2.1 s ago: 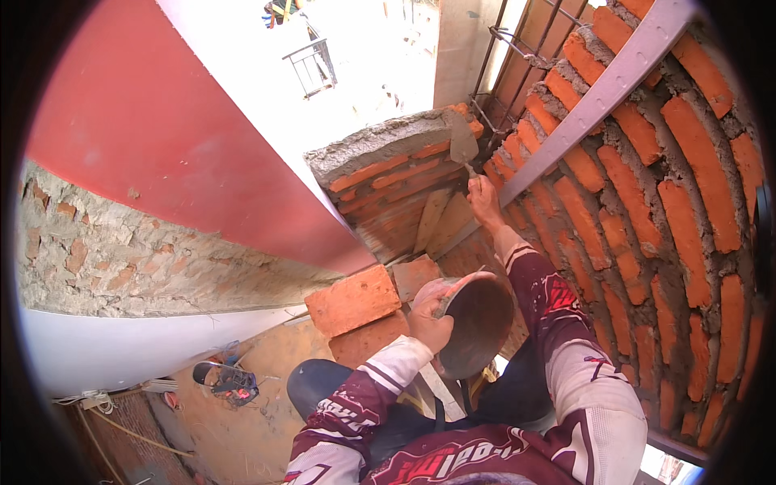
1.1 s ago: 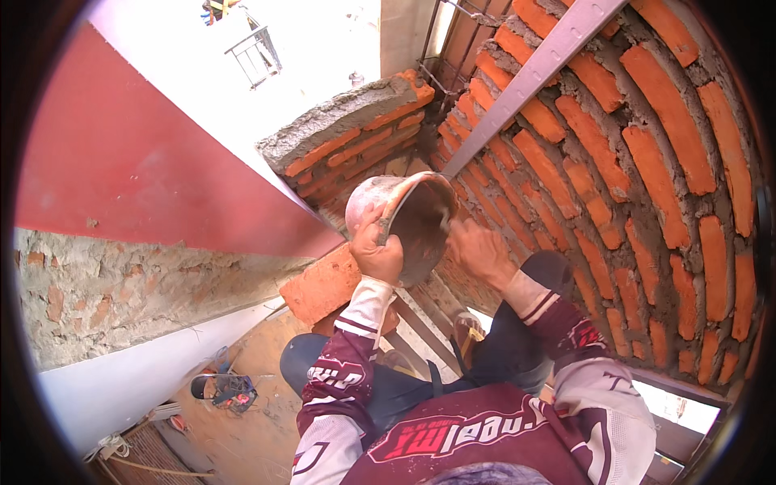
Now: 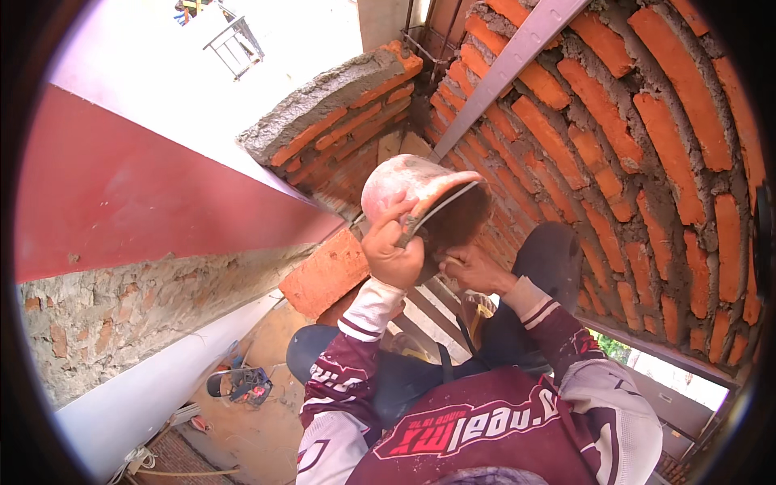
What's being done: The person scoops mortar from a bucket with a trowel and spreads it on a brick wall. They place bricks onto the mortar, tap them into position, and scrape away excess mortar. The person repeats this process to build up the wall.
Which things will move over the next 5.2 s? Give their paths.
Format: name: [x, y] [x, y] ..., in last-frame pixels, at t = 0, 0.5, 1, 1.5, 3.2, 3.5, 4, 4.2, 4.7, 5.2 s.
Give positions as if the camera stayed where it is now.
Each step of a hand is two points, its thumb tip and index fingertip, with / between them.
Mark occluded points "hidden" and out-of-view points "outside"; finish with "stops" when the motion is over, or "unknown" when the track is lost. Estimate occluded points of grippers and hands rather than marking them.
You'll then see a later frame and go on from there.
pinkish mortar bucket: [427, 212] [425, 204] [427, 202] [426, 202] [420, 212] [424, 208] [428, 209] [427, 209] [428, 209] [448, 253]
wooden-handled trowel: [444, 261] [460, 243] [477, 225] [444, 226] [430, 85] [427, 61] [409, 67] [422, 71] [392, 102] [410, 100]
left hand: [406, 234]/[411, 224] [406, 230]/[409, 229] [404, 223]/[408, 219] [386, 220]/[391, 203] [388, 224]/[374, 201] [394, 215]/[387, 195] [398, 216]/[391, 195] [398, 215]/[392, 194] [400, 215]/[393, 194] [419, 254]/[422, 244]
right hand: [442, 262]/[446, 266] [468, 245]/[472, 238] [483, 234]/[489, 224] [465, 247]/[466, 232] [427, 76]/[429, 94] [419, 48]/[420, 65] [403, 67]/[425, 73] [419, 72]/[429, 81] [411, 121]/[421, 112] [417, 124]/[422, 118]

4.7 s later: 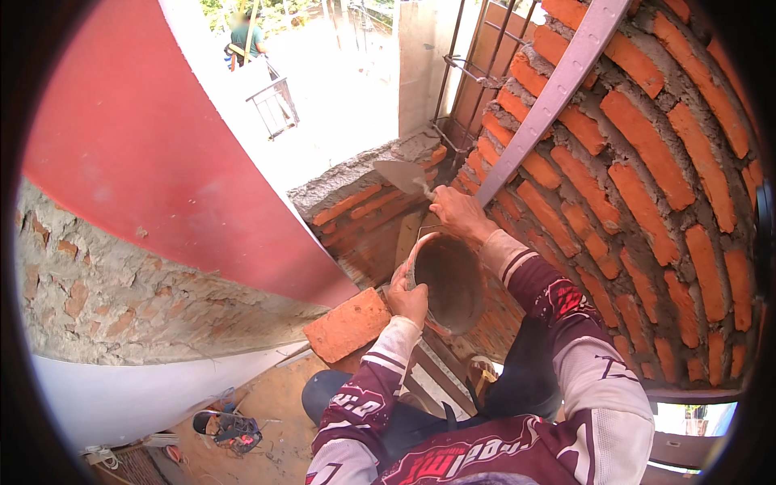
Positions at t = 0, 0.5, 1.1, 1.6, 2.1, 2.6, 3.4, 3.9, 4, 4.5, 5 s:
pinkish mortar bucket: [443, 283] [457, 322] [442, 293] [432, 273] [433, 276] [448, 295] [463, 333] [465, 363] [461, 367] [452, 377] [458, 369]
wooden-handled trowel: [420, 187] [432, 186] [489, 222] [451, 313] [462, 219] [459, 170] [503, 298] [469, 360] [468, 365] stops
left hand: [418, 286]/[413, 268] [432, 320]/[436, 312] [417, 302]/[408, 274] [407, 282]/[409, 265] [403, 287]/[398, 282] [422, 304]/[410, 279] [442, 349]/[430, 322] [440, 377]/[436, 367] [436, 383]/[432, 378] [435, 391]/[393, 394] [444, 402]/[437, 374]
right hand: [433, 204]/[442, 197] [438, 208]/[442, 203] [512, 246]/[513, 246] [469, 316]/[481, 316] [479, 219]/[478, 233] [460, 164]/[457, 179] [531, 307]/[530, 295] [492, 362]/[485, 353] [488, 361]/[484, 352] [419, 310]/[391, 280] [431, 313]/[416, 281]

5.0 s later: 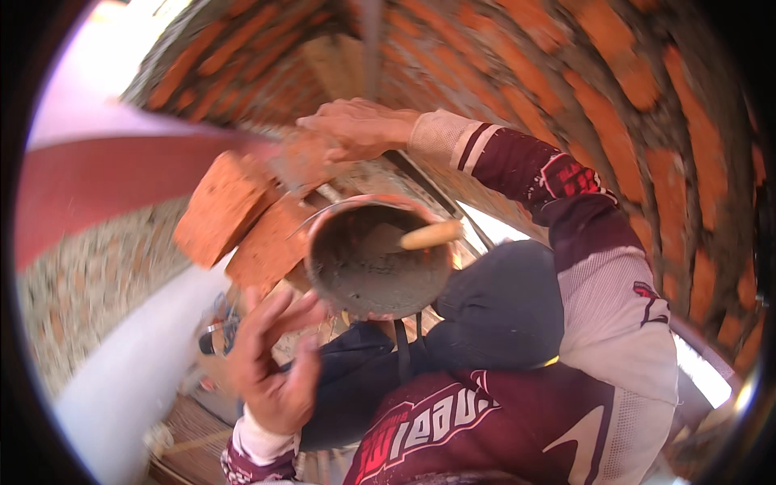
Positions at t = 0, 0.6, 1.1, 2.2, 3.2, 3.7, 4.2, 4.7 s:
hammer with pale handle: hidden hidden hidden hidden hidden [403, 136] [376, 136] [375, 137]
broken brick piece with gray face: [306, 160] [322, 156] [283, 164] [318, 156] [326, 150] [322, 147] [315, 141] [330, 143]
left hand: [312, 334]/[286, 289] [300, 121]/[312, 105] [264, 151]/[276, 130] [312, 178]/[294, 133] [333, 190]/[299, 141] [327, 161]/[286, 141] [329, 134]/[302, 140] [333, 134]/[314, 144]
right hand: [335, 163]/[305, 123] [532, 358]/[529, 356] [443, 364]/[453, 363] [508, 283]/[519, 267] [520, 247]/[526, 231] [421, 161]/[432, 153] [391, 154]/[398, 143] [389, 159]/[391, 149]

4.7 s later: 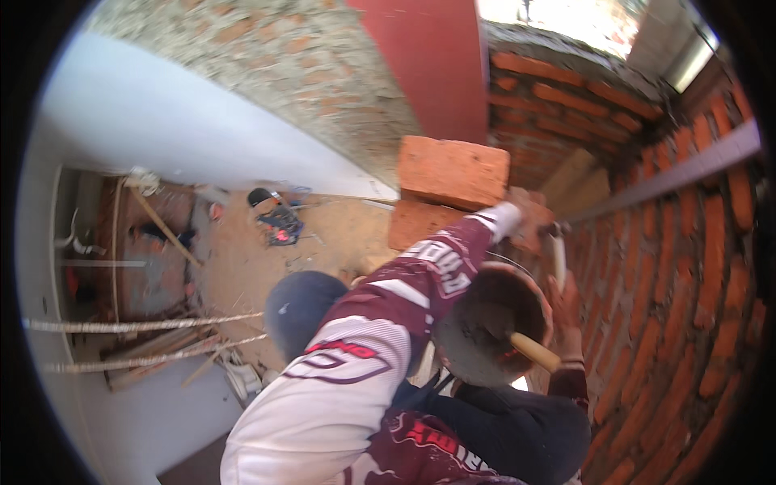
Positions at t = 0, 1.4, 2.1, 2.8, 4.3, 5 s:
hammer with pale handle: [559, 256] [576, 271] [528, 282] stops
broken brick piece with gray face: [531, 223] [526, 210] [547, 195] [509, 201] [513, 31] [511, 28]
left hand: [538, 220]/[518, 209] [525, 215]/[510, 183] [555, 183]/[535, 174] [505, 182]/[500, 189] [291, 320]/[251, 275] [298, 316]/[264, 273]
right hand: [552, 277]/[556, 274] [560, 286]/[560, 291] [530, 305]/[535, 302] [542, 262]/[566, 225] [526, 48]/[514, 11] [519, 47]/[505, 13]

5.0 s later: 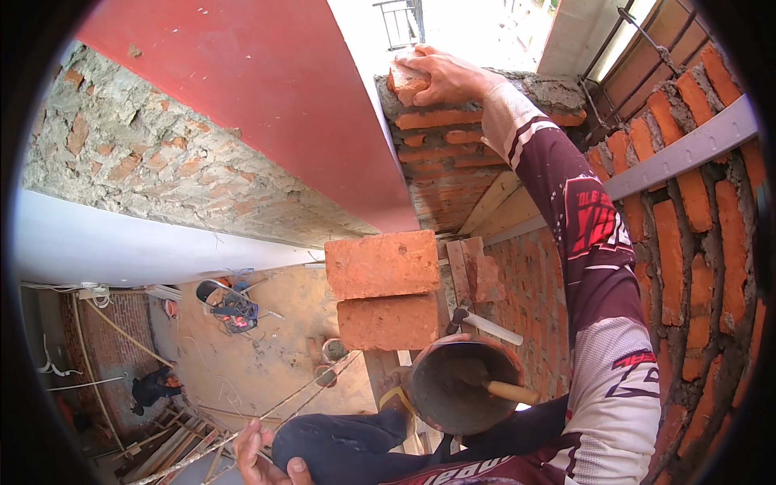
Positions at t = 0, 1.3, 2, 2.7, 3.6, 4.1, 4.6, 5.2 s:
whole orange brick: [382, 264] [481, 160] [501, 75] [493, 75] [501, 77] stops
jagged orange brick fragment: [487, 279] [487, 279] [487, 279] [487, 279] [487, 279] [510, 243] [588, 59] [568, 71]
left hand: [297, 460]/[251, 431] [294, 477]/[245, 451] [276, 444]/[236, 418] [280, 419]/[246, 394] [260, 435]/[227, 411] [266, 432]/[234, 412] [276, 442]/[243, 424] [272, 444]/[240, 426]
right hand: [420, 99]/[398, 60] [502, 201]/[474, 122] [522, 97]/[468, 50] [492, 105]/[462, 53] [480, 278]/[496, 248] [496, 259]/[509, 247] [566, 78]/[579, 79] [552, 85]/[560, 80]

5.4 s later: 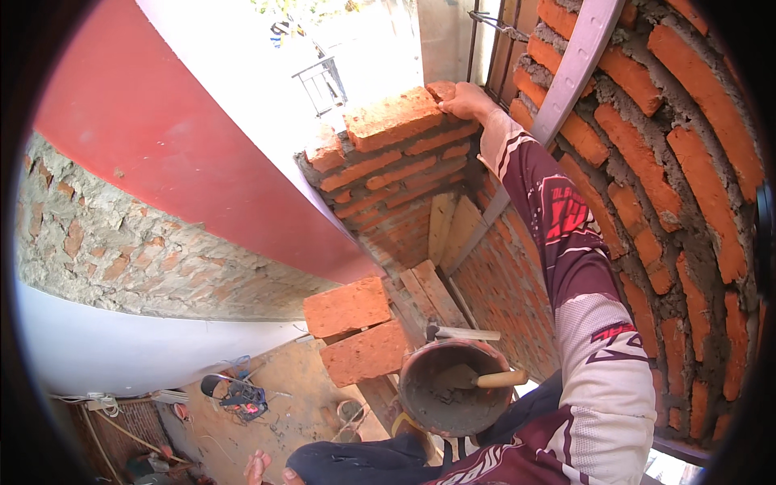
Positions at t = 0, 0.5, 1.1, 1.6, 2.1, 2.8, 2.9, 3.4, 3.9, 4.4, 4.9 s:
left hand: [287, 467]/[257, 459] [289, 461]/[259, 451] [288, 450]/[261, 441] [287, 456]/[259, 446] [288, 458]/[260, 446] [305, 448]/[279, 434] [312, 449]/[285, 434] [285, 411]/[282, 399] [398, 371]/[403, 364] [404, 363]/[404, 352] [396, 361]/[399, 353]
right hand: [439, 109]/[450, 103] [450, 117]/[450, 90] [454, 113]/[443, 93] [466, 109]/[449, 88] [434, 123]/[418, 98] [464, 301]/[464, 285] [471, 309]/[481, 302] [476, 325]/[484, 321] [478, 328]/[478, 321] [473, 301]/[473, 302] [407, 232]/[402, 247]

